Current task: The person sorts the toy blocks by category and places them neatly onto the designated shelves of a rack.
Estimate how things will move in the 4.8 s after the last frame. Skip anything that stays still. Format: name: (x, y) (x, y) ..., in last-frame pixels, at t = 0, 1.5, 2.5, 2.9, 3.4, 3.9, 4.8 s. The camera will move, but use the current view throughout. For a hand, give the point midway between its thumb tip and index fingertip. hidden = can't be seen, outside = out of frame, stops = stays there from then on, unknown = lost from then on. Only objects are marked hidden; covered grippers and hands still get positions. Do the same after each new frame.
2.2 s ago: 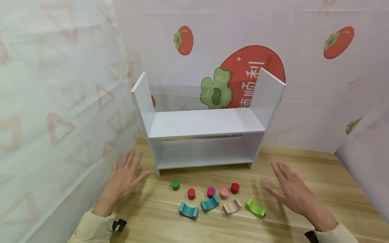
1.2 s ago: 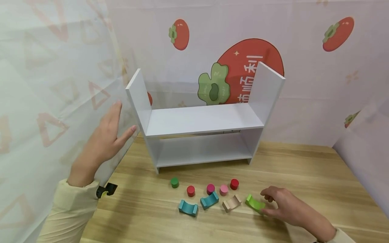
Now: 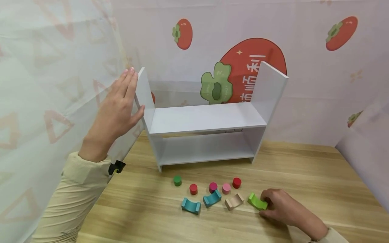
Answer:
lime green arch block: (257, 202) (243, 174) (198, 143) (183, 131) (168, 123) (166, 125) (165, 125)
right hand: (261, 212) (250, 177) (204, 145) (189, 133) (173, 123) (170, 125) (181, 132)

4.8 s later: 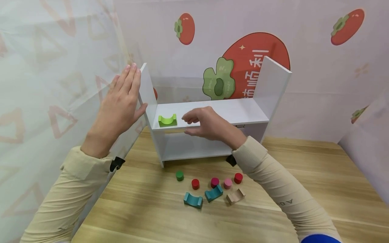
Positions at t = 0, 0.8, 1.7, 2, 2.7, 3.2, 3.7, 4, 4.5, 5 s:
teal arch block: (214, 194) (214, 194) (214, 193) (212, 195) (211, 195) (209, 182) (204, 160) (201, 142) (194, 123) (194, 118)
right hand: (183, 128) (215, 174) (218, 190) (217, 192) (217, 193) (215, 182) (211, 159) (208, 141) (201, 122) (200, 117)

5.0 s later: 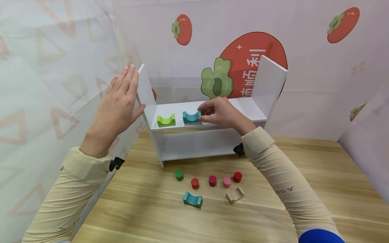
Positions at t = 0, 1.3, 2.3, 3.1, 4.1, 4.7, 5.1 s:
natural wood arch block: (235, 195) (235, 195) (235, 195) (235, 194) (238, 163) (228, 131) (223, 118)
right hand: (198, 117) (225, 138) (243, 191) (240, 194) (245, 163) (236, 132) (231, 119)

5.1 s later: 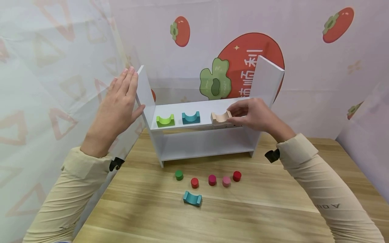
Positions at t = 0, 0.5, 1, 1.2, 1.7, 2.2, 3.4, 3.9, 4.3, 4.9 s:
teal arch block: (193, 199) (193, 199) (193, 199) (193, 199) (193, 199) (193, 199) (193, 199) (192, 199) (195, 197) (213, 171)
right hand: (229, 118) (228, 114) (227, 114) (226, 115) (229, 117) (229, 133) (200, 202) (198, 203) (201, 198) (219, 171)

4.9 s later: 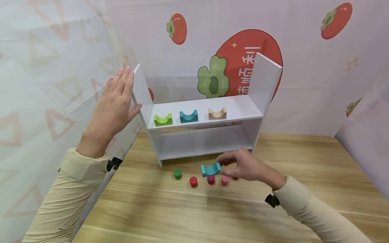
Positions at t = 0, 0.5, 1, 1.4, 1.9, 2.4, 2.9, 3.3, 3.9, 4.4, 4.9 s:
teal arch block: (211, 169) (229, 136) (241, 111) stops
red cylinder block: (235, 178) (235, 178) (235, 178) (235, 178) (235, 178) (235, 178) (235, 178) (235, 178) (235, 178) (235, 174) (228, 167)
right hand: (218, 170) (238, 137) (250, 112) (249, 110) (249, 110) (250, 110) (246, 138) (240, 162) (237, 177) (234, 177) (228, 170)

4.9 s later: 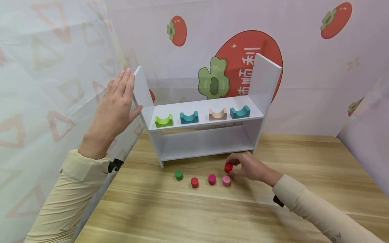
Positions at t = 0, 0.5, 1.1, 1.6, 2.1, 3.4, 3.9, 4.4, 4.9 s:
red cylinder block: (229, 167) (206, 160) (183, 156) (170, 153) stops
green cylinder block: (179, 175) (179, 175) (179, 175) (179, 175) (179, 175) (179, 175) (179, 175) (178, 175) (178, 167)
right hand: (229, 170) (206, 162) (182, 158) (169, 155) (165, 155) (179, 172) (178, 176) (178, 177) (177, 170)

